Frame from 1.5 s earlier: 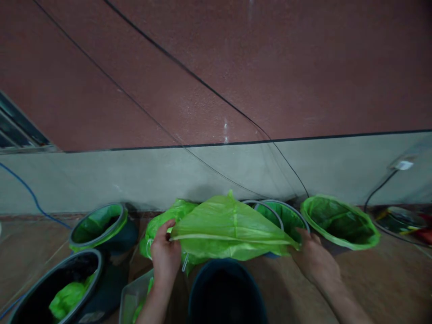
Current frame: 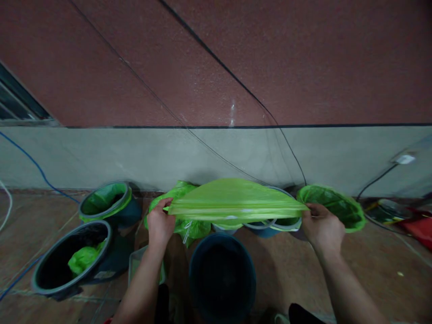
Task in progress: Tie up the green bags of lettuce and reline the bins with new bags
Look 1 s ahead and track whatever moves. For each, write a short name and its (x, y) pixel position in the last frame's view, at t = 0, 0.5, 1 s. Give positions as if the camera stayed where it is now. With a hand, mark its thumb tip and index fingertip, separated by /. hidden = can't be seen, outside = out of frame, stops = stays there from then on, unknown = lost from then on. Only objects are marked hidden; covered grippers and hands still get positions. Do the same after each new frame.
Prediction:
green plastic bin liner: (233, 203) (230, 214) (224, 224)
left hand: (172, 214)/(174, 200) (185, 216)/(180, 201) (183, 227)/(188, 208)

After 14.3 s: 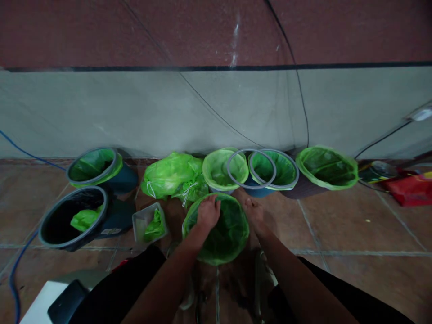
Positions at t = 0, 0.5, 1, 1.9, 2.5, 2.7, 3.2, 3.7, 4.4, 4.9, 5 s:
green plastic bin liner: (217, 230) (218, 232) (219, 226) (222, 218) (221, 220) (224, 223) (222, 222) (223, 224) (225, 225) (225, 226) (223, 230)
dark blue round bin: (217, 238) (217, 238) (219, 231) (221, 220) (219, 222) (221, 225) (222, 226) (222, 226) (222, 226) (224, 230) (223, 235)
left hand: (218, 201)/(216, 197) (222, 198)/(220, 196) (215, 197)/(214, 187) (154, 173)/(153, 169) (171, 175)/(165, 167) (189, 196)/(192, 197) (215, 186)/(214, 192) (211, 196)/(213, 193) (211, 196)/(213, 193) (210, 197)/(203, 183) (199, 195)/(196, 189)
right hand: (249, 199)/(243, 204) (236, 203)/(232, 204) (241, 207)/(238, 206) (239, 205)/(244, 202) (241, 196)/(244, 193) (248, 197)/(249, 197) (236, 191)/(233, 193) (237, 198)/(234, 193) (229, 193)/(230, 192) (244, 206)/(247, 209) (247, 221)/(251, 225)

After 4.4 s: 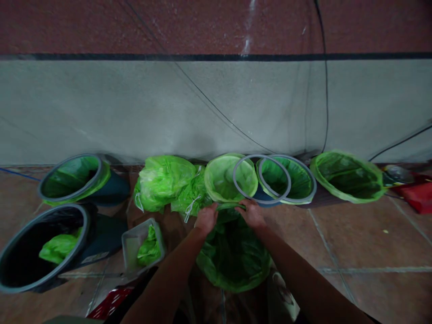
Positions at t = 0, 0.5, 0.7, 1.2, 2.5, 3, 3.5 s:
green plastic bin liner: (234, 249) (234, 252) (233, 259) (234, 262) (234, 263) (226, 244) (225, 245)
dark blue round bin: (234, 255) (235, 260) (233, 267) (234, 269) (234, 269) (227, 256) (226, 254)
left hand: (216, 213)/(217, 209) (215, 216)/(206, 198) (202, 214)/(197, 205) (208, 219)/(210, 216) (219, 221)/(220, 215) (208, 220)/(200, 204) (220, 203)/(221, 204)
right hand: (236, 208)/(237, 206) (256, 225)/(258, 227) (260, 244)/(264, 247) unknown

